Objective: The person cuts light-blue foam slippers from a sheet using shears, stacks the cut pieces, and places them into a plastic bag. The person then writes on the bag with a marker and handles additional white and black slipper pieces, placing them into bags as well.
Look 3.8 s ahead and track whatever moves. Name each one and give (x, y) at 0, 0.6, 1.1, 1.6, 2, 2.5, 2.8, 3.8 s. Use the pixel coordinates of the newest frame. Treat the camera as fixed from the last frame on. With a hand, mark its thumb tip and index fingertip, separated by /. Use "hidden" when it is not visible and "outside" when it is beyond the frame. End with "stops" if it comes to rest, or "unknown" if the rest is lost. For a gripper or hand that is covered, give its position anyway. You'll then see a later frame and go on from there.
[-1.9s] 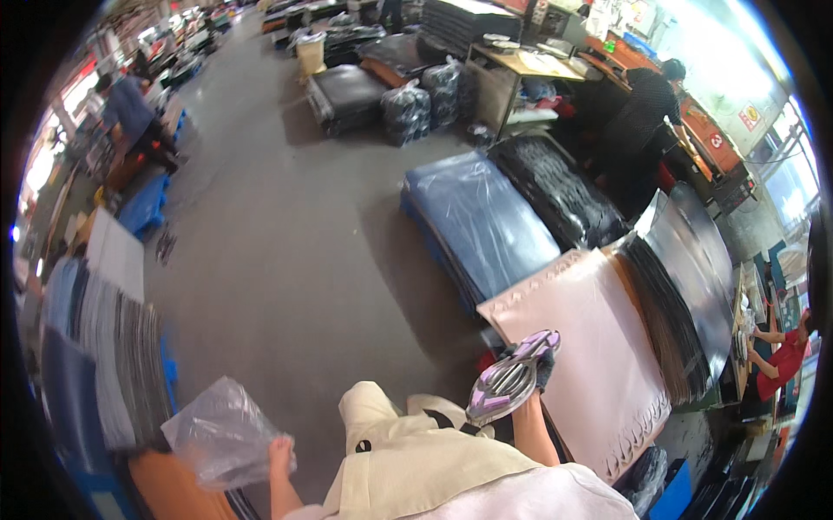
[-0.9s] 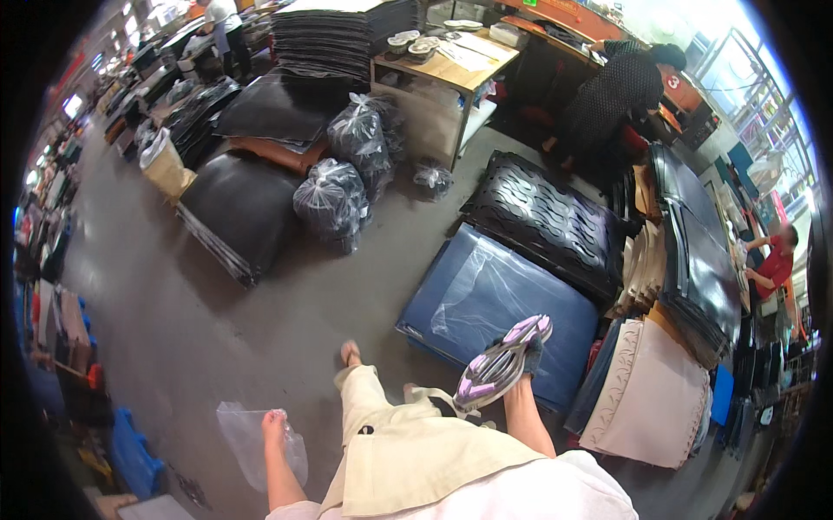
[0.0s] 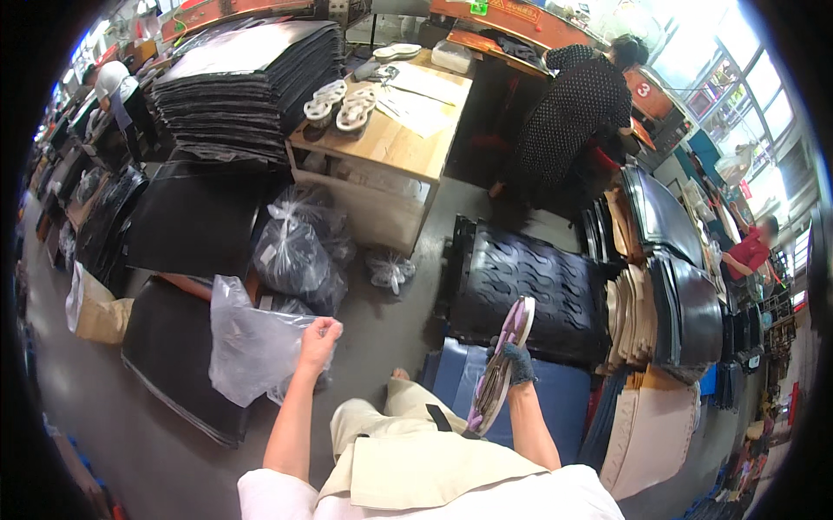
clear plastic bag: (254, 348) (340, 199) (366, 173) (369, 168) (380, 161) (380, 176) (374, 184) (250, 369)
purple, gray and white shoe sole: (501, 367) (471, 177) (440, 87) (412, 55) (395, 54) (402, 55) (394, 49) hidden
left hand: (339, 324)/(338, 326) (392, 167)/(391, 172) (401, 126)/(398, 128) (397, 140)/(394, 142) (403, 145)/(400, 145) (405, 138)/(401, 138) (402, 131)/(400, 132) (256, 399)/(249, 408)
right hand: (504, 348)/(501, 335) (461, 170)/(468, 152) (434, 92)/(432, 69) (410, 60)/(394, 49) (396, 58)/(382, 49) (401, 60)/(400, 47) (413, 47)/(417, 44) (268, 343)/(252, 349)

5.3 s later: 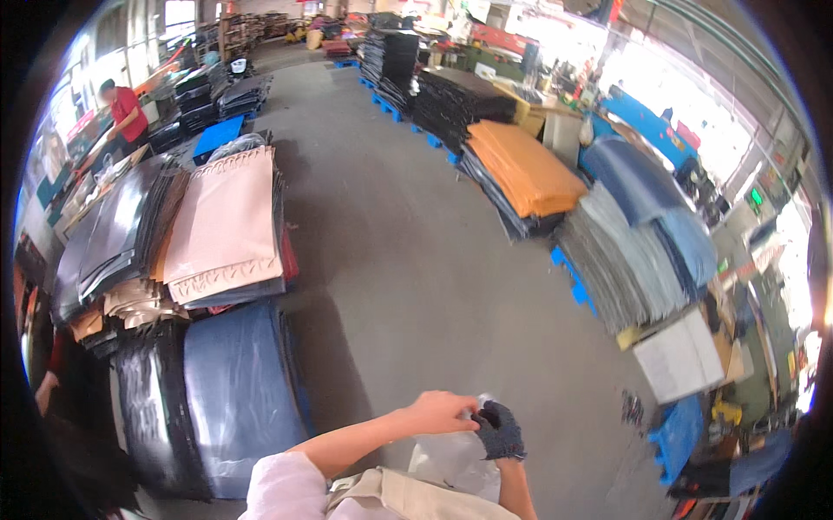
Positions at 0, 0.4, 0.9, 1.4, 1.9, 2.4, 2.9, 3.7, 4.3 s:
clear plastic bag: (456, 461) (494, 281) (480, 150) (394, 103) (390, 83) (355, 63) (339, 49) (322, 45) (306, 43)
left hand: (472, 428)/(471, 411) (451, 231)/(454, 235) (457, 129)/(453, 131) (377, 93)/(379, 93) (371, 70)/(371, 74) (335, 68)/(333, 71) (318, 46)/(317, 43) (307, 45)/(308, 47) (298, 45)/(297, 46)
right hand: (472, 418)/(483, 405) (436, 245)/(438, 232) (450, 127)/(447, 130) (393, 102)/(395, 106) (407, 87)/(410, 89) (369, 56)/(370, 56) (351, 44)/(351, 46) (334, 36)/(333, 39) (310, 38)/(310, 39)

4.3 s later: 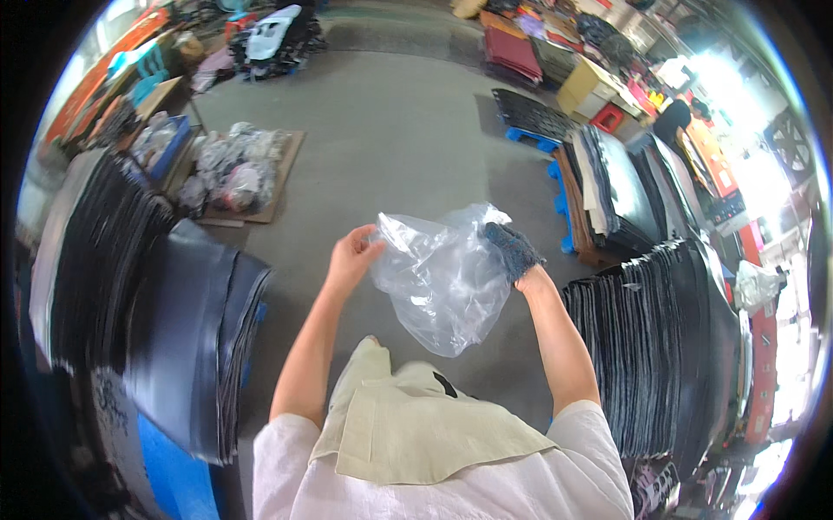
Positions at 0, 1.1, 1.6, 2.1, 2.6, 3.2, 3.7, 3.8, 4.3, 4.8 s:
clear plastic bag: (442, 277) (319, 68) (292, 29) (250, 30) (213, 34) (171, 50) (140, 66) (138, 69) (135, 78) (137, 78)
light-blue foam sheet with cutouts: (141, 58) (141, 58) (141, 58) (141, 58) (141, 58) (141, 58) (141, 58) (132, 57) (138, 48) (197, 14)
left hand: (382, 244)/(374, 229) (292, 49)/(291, 54) (262, 26)/(260, 30) (225, 26)/(224, 30) (187, 36)/(186, 39) (153, 60)/(152, 61) (130, 68)/(129, 70) (127, 73)/(126, 74) (123, 82)/(122, 83) (121, 81)/(121, 81)
right hand: (489, 227)/(481, 230) (335, 64)/(337, 65) (316, 10)/(315, 12) (264, 19)/(268, 19) (232, 20)/(233, 22) (180, 45)/(181, 47) (156, 42)/(158, 43) (153, 45)/(157, 44) (153, 36)/(154, 37) outside

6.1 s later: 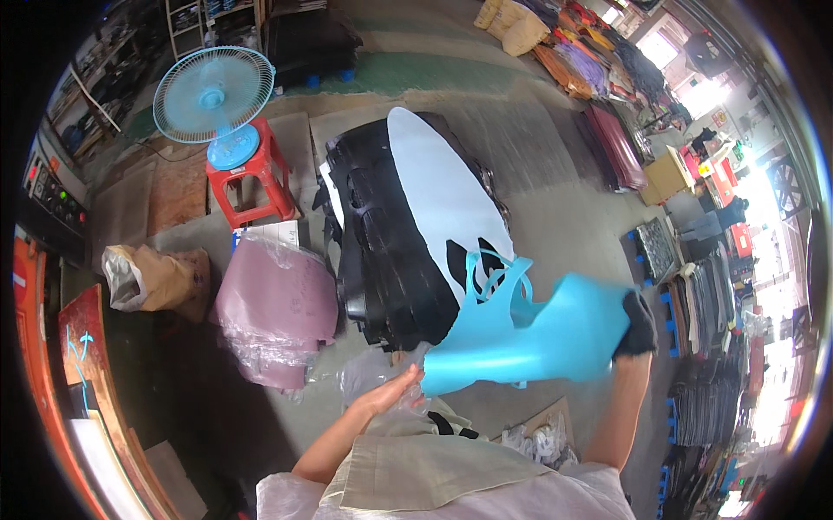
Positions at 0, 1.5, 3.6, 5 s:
clear plastic bag: (380, 380) (425, 228) (449, 338) (285, 505)
light-blue foam sheet with cutouts: (534, 331) (409, 147) (409, 197) (297, 396)
left hand: (424, 378)/(437, 384) (379, 188)/(387, 192) (431, 297)/(430, 301) outside
right hand: (630, 296)/(620, 288) (420, 242)/(422, 242) (501, 269)/(500, 274) (244, 475)/(240, 469)

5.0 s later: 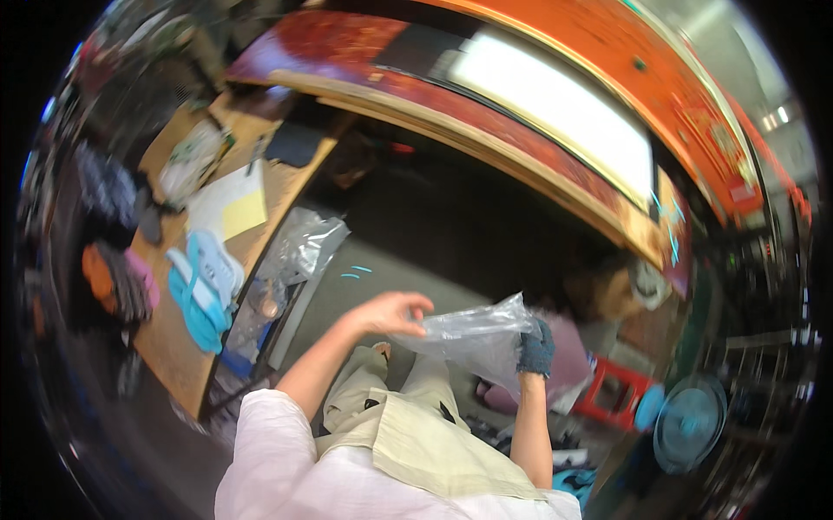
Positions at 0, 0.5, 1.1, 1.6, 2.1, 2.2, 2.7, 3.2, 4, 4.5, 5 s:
clear plastic bag: (479, 341) (406, 286) (278, 255) (292, 240) (295, 222) (288, 200) (396, 54) outside outside (512, 83) (539, 69)
dark gray rectangular pad: (297, 138) (297, 138) (294, 134) (281, 122) (519, 91) (543, 110) (529, 86) stops
black marker: (254, 155) (254, 155) (254, 155) (262, 159) (254, 164) (266, 141) (520, 72) (567, 116) (583, 150) (590, 168) hidden
left hand: (421, 335)/(430, 309) (358, 332)/(354, 330) (275, 254)/(274, 247) (266, 180)/(255, 176) (254, 186)/(260, 185) (261, 165)/(270, 165) (485, 73)/(493, 60) outside (526, 38)/(517, 26) (490, 87)/(493, 80) (475, 12)/(479, 5)
right hand: (525, 326)/(525, 318) (422, 219)/(424, 215) (299, 180)/(303, 147) (299, 138)/(294, 129) (575, 123)/(573, 119) (588, 144)/(584, 147) (532, 97)/(528, 95) (579, 105)/(571, 104) outside (605, 140)/(603, 141) (612, 149)/(613, 143)

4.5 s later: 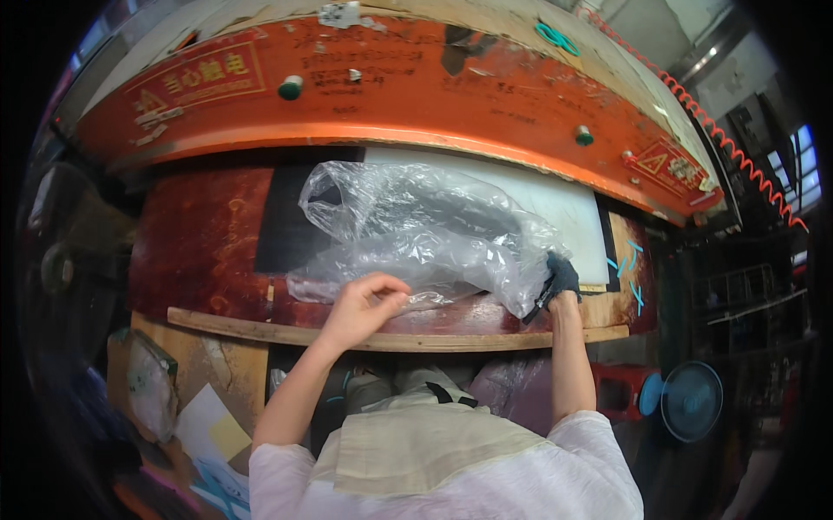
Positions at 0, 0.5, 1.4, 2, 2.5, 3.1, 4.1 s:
clear plastic bag: (427, 240) (463, 219) (398, 213) (412, 232) (410, 239) (422, 224) (396, 223)
left hand: (405, 304)/(404, 282) (346, 184)/(347, 179) (438, 273)/(431, 236) (405, 255)/(407, 230) (326, 274)/(323, 266) (386, 219)/(379, 215) (441, 268)/(435, 239)
right hand: (550, 249)/(548, 248) (560, 261)/(560, 247) (482, 184)/(478, 174) (500, 227)/(504, 216) (497, 224)/(521, 196) (504, 210)/(516, 201) (475, 250)/(476, 231)

